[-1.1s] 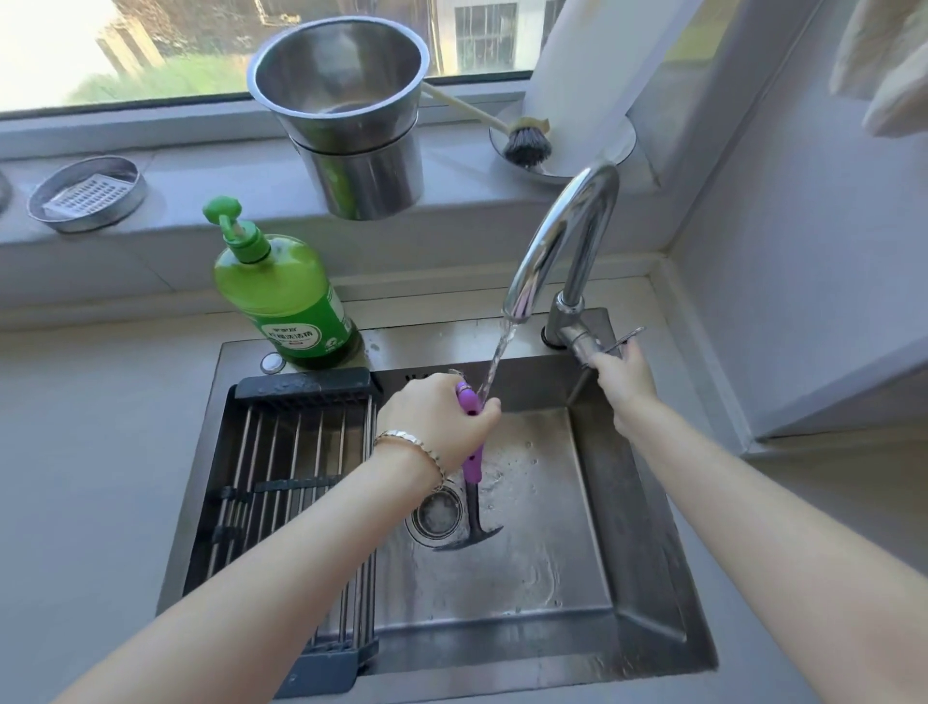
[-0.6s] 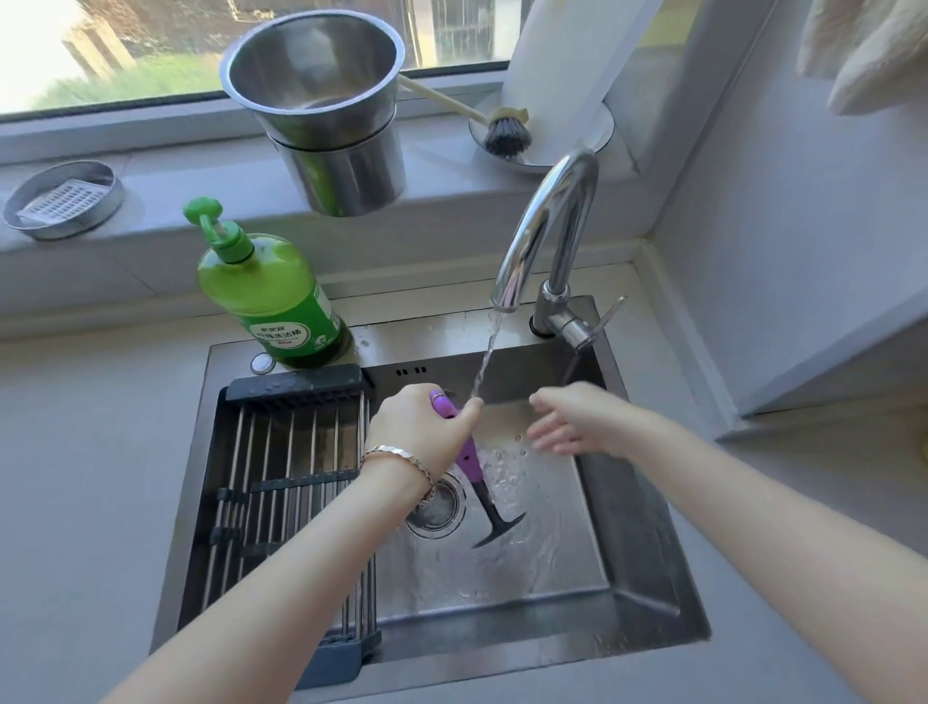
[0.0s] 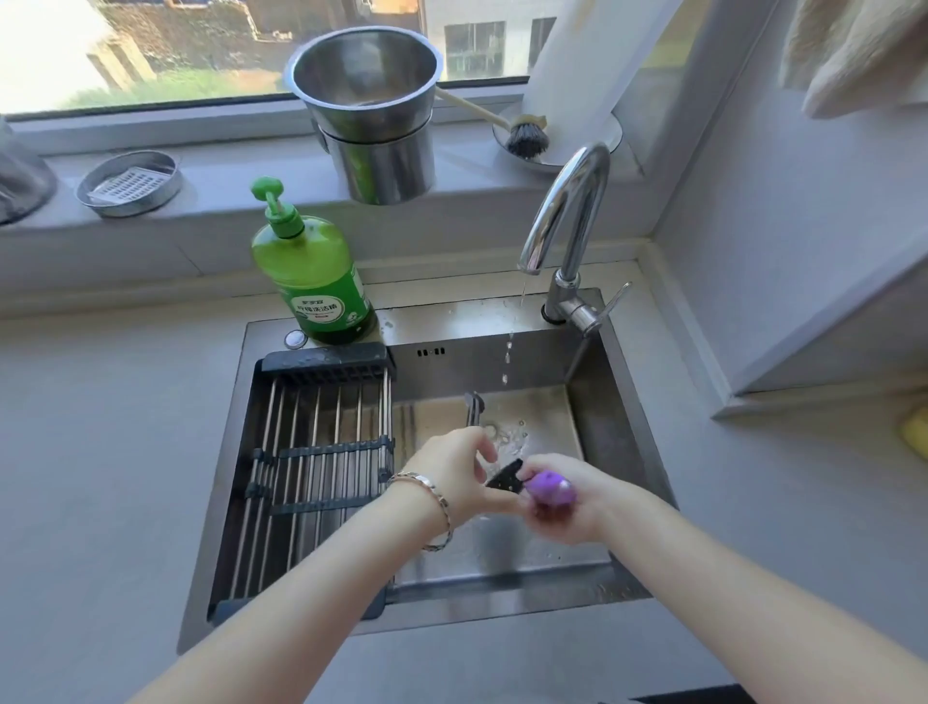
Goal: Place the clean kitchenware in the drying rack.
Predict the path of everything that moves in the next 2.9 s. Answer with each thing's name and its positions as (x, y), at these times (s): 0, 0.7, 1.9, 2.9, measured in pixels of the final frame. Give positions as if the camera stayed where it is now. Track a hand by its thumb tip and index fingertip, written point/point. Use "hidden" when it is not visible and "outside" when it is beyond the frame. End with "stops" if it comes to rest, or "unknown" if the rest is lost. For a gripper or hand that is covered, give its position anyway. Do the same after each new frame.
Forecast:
purple-handled metal spatula: (528, 480) (594, 515) (568, 518) (409, 495)
metal tongs with dark tips: (474, 421) (427, 492) (427, 486) (321, 491)
left hand: (527, 493)/(496, 459) (434, 471)/(436, 449) (417, 494)/(424, 465) (326, 512)/(330, 493)
right hand: (512, 485)/(521, 488) (595, 547)/(571, 513) (558, 550)/(555, 502) (397, 516)/(396, 467)

